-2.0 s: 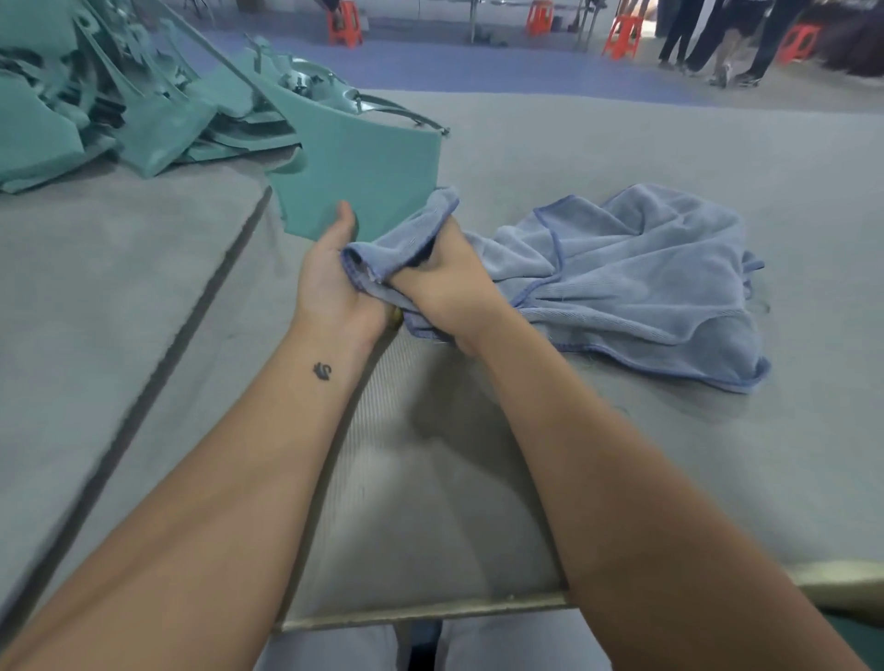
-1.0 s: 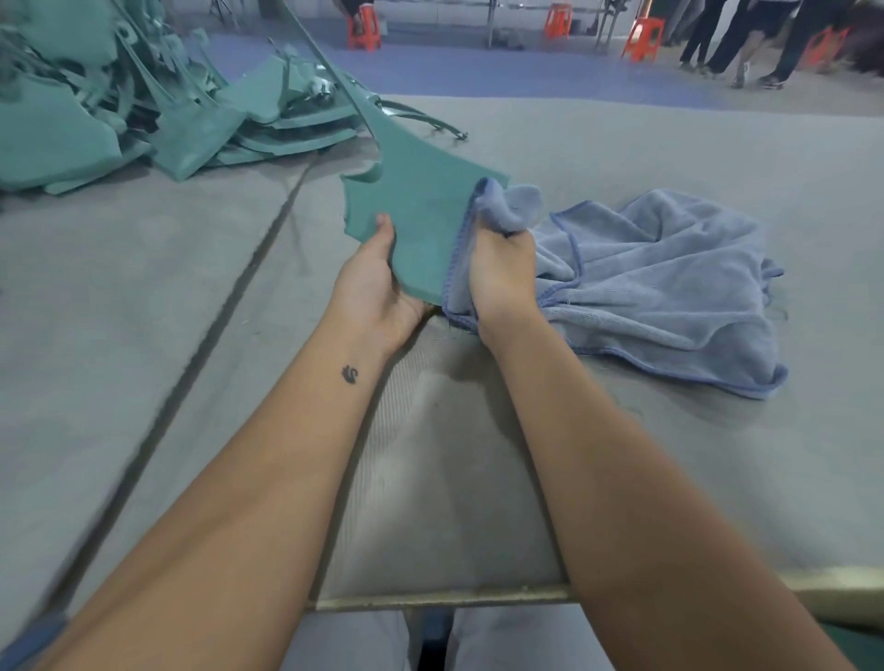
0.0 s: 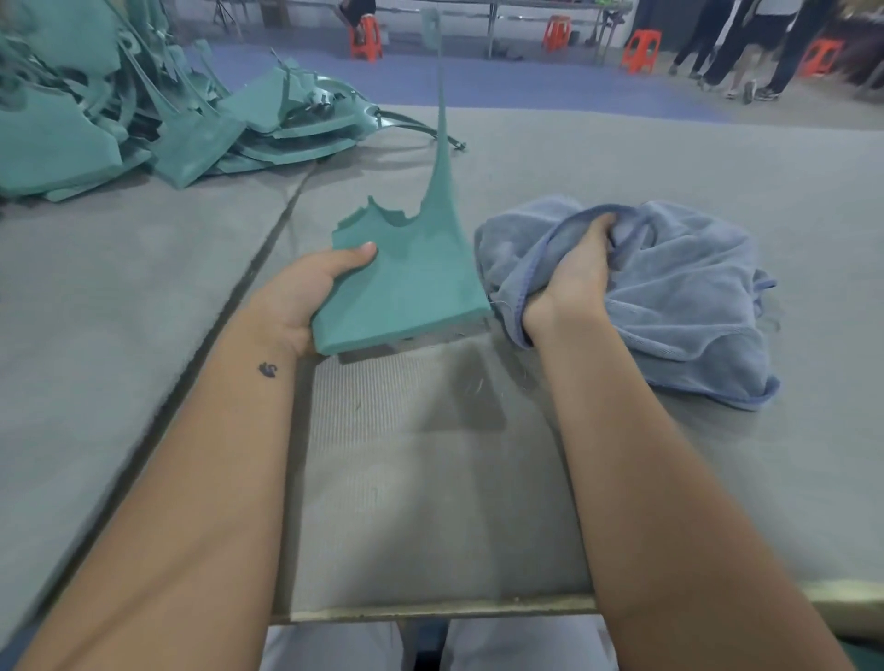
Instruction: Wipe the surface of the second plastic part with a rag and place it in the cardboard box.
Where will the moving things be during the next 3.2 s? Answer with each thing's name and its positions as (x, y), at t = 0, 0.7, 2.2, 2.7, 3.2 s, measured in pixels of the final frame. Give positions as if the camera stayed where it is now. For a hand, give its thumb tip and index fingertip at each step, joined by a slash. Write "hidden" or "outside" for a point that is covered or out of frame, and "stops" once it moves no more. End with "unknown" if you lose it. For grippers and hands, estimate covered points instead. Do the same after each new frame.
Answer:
green plastic part with long thin arm: (407, 277) (428, 231) (388, 246) (389, 265) (391, 273)
left hand: (381, 253)/(397, 260) (388, 217)/(415, 225) (383, 261)/(380, 237) (378, 279)/(380, 254) (385, 286)/(387, 257)
right hand: (601, 202)/(548, 225) (525, 198)/(498, 231) (486, 236)/(488, 231) (557, 209)/(561, 206) (583, 224)/(593, 219)

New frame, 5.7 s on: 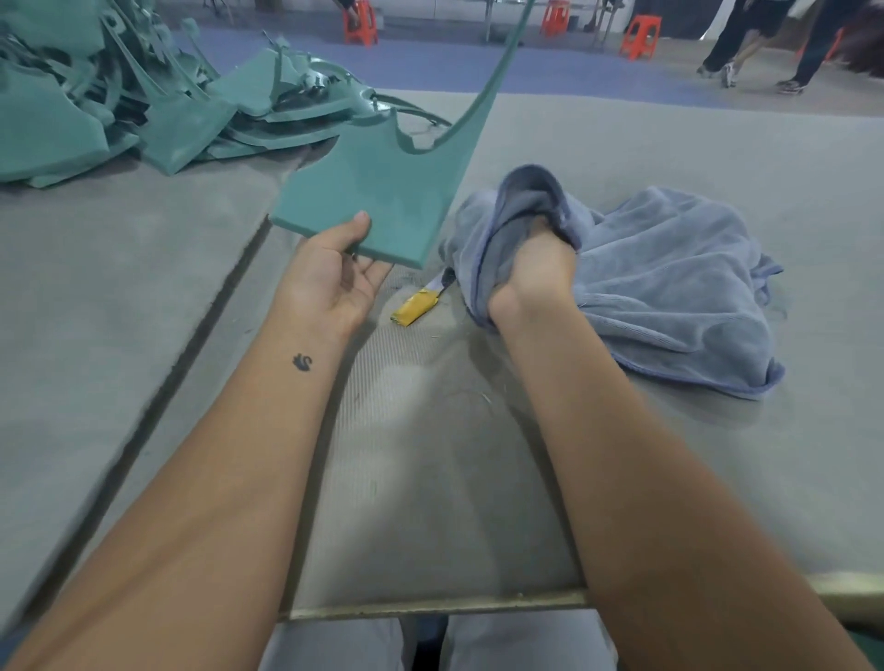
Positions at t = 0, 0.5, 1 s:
green plastic part with long thin arm: (387, 191) (415, 203) (452, 239)
left hand: (373, 221)/(372, 201) (422, 239)/(427, 213) (445, 281)/(466, 226)
right hand: (537, 205)/(554, 187) (491, 221)/(485, 214) (464, 184)/(444, 168)

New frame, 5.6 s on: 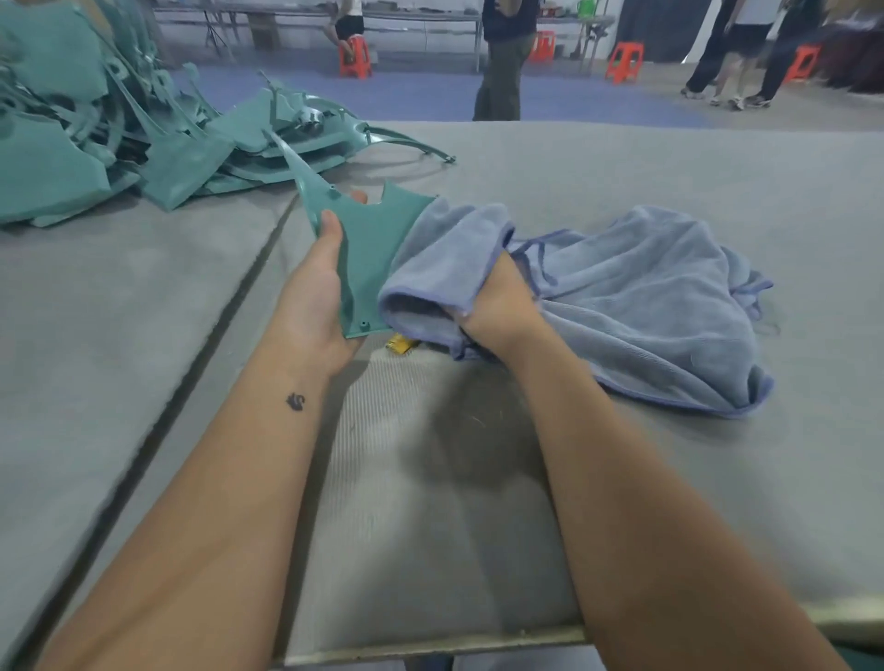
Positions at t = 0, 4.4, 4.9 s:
green plastic part with long thin arm: (376, 249) (464, 154) (483, 149)
blue-gray rag: (608, 297) (622, 304) (626, 307)
left hand: (331, 214)/(393, 209) (430, 257)/(410, 292) (429, 267)/(420, 288)
right hand: (443, 282)/(447, 261) (474, 253)/(461, 255) (484, 234)/(480, 226)

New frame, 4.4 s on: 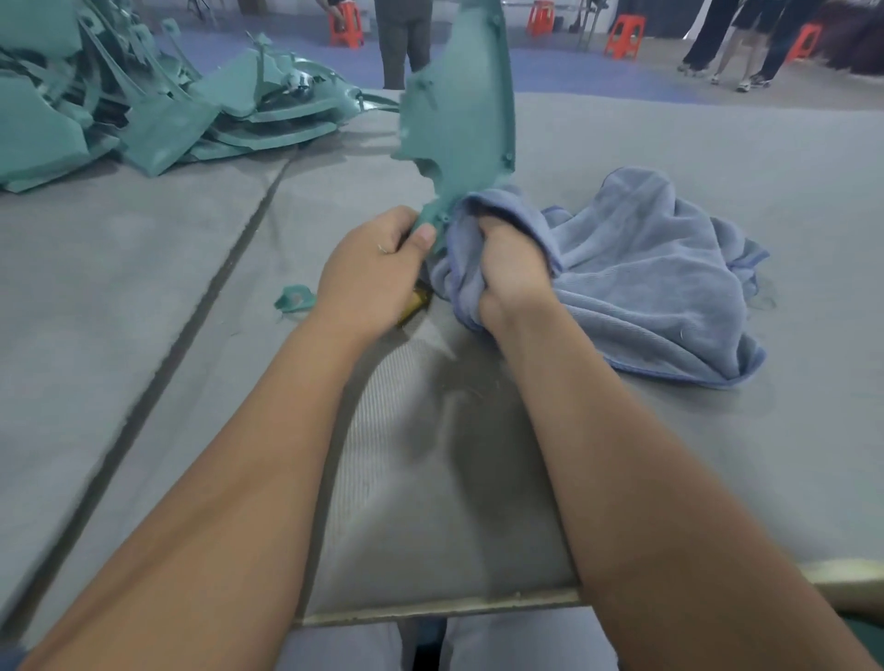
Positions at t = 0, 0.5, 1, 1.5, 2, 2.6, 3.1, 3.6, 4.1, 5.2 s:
green plastic part with long thin arm: (463, 118) (483, 112) (426, 94) (472, 168) (468, 159) (489, 190) (499, 190) (461, 167) (481, 160) (379, 207)
blue-gray rag: (622, 277) (627, 279) (617, 274) (627, 273) (606, 243) (684, 263) stops
left hand: (426, 227)/(406, 262) (426, 237)/(416, 260) (418, 250)/(417, 282) (413, 224)/(401, 271) (405, 218)/(404, 266) (423, 234)/(412, 282) (444, 243)/(431, 281) (341, 228)/(365, 240) (325, 241)/(353, 265) (377, 243)/(342, 217)
right hand: (472, 224)/(458, 227) (482, 204)/(479, 196) (431, 245)/(414, 253) (513, 209)/(504, 205) (653, 176)/(659, 188) (700, 157)/(686, 169) (477, 201)/(460, 217) (495, 196)/(530, 199) (531, 185)/(537, 177) (490, 230)/(476, 209)

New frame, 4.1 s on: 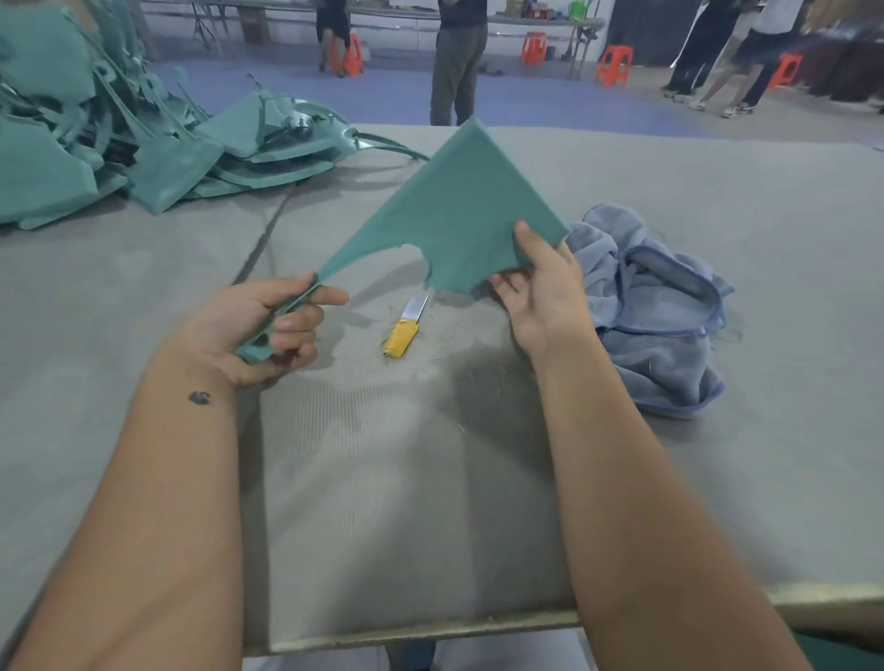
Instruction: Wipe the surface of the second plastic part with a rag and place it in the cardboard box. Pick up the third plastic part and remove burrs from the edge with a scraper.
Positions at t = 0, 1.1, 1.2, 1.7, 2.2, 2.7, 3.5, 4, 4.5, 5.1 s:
green plastic part with long thin arm: (463, 208) (369, 248) (380, 245) (730, 285) outside outside hidden hidden hidden hidden
yellow-handled scraper blade: (407, 325) (407, 325) (407, 325) (407, 325) hidden hidden hidden (396, 342) (318, 227) (181, 298)
left hand: (319, 282)/(344, 304) (367, 281)/(335, 257) (377, 276)/(342, 250) (688, 318)/(671, 295) outside outside (450, 273)/(473, 267) (352, 290)/(369, 278) (286, 255)/(313, 247) (19, 338)/(5, 336)
right hand: (510, 228)/(516, 220) (473, 269)/(460, 250) (479, 259)/(475, 255) outside outside outside (512, 245)/(509, 239) (393, 305)/(393, 298) (325, 228)/(335, 246) (184, 304)/(182, 315)

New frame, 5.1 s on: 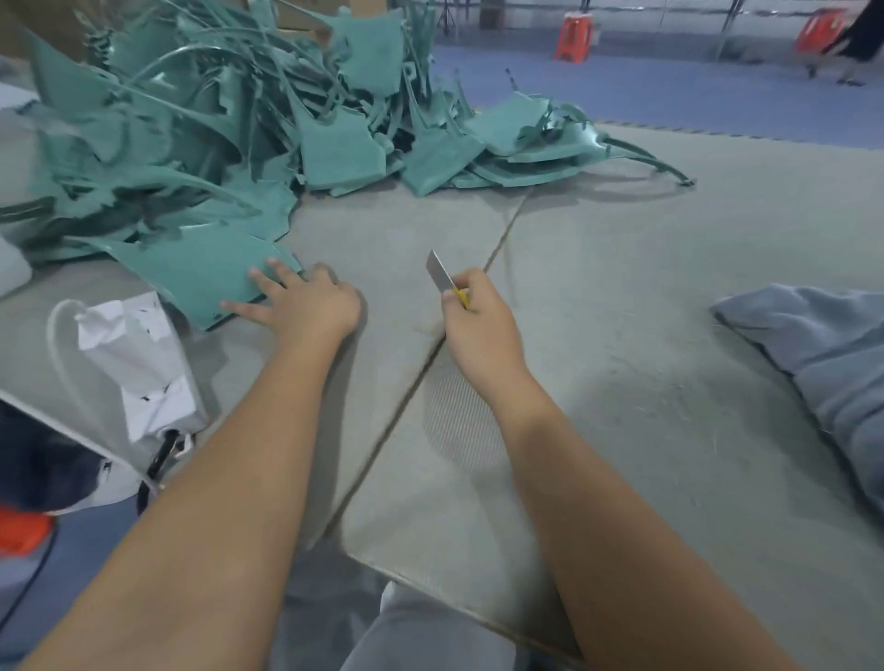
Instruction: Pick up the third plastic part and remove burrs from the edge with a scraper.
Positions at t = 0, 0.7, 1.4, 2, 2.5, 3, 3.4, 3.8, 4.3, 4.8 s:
yellow-handled scraper blade: (452, 284) (711, 296) (708, 290) (701, 280) (725, 285) (713, 289) (704, 290) (658, 304) (640, 310) (638, 311)
green plastic part with long thin arm: (204, 270) (589, 287) (632, 301) (652, 270) (630, 258) (628, 252) stops
left hand: (327, 283)/(314, 277) (664, 343)/(667, 325) (568, 291)/(532, 299) (580, 254)/(605, 241) (588, 272)/(590, 259) (582, 271)/(590, 258) stops
right hand: (449, 288)/(446, 297) (688, 303)/(693, 315) (713, 298)/(682, 318) (702, 283)/(666, 312) (744, 275)/(706, 302) (718, 291)/(695, 311) (699, 296)/(686, 323) (667, 305)/(663, 335) (656, 309)/(653, 337) (651, 310)/(650, 339)

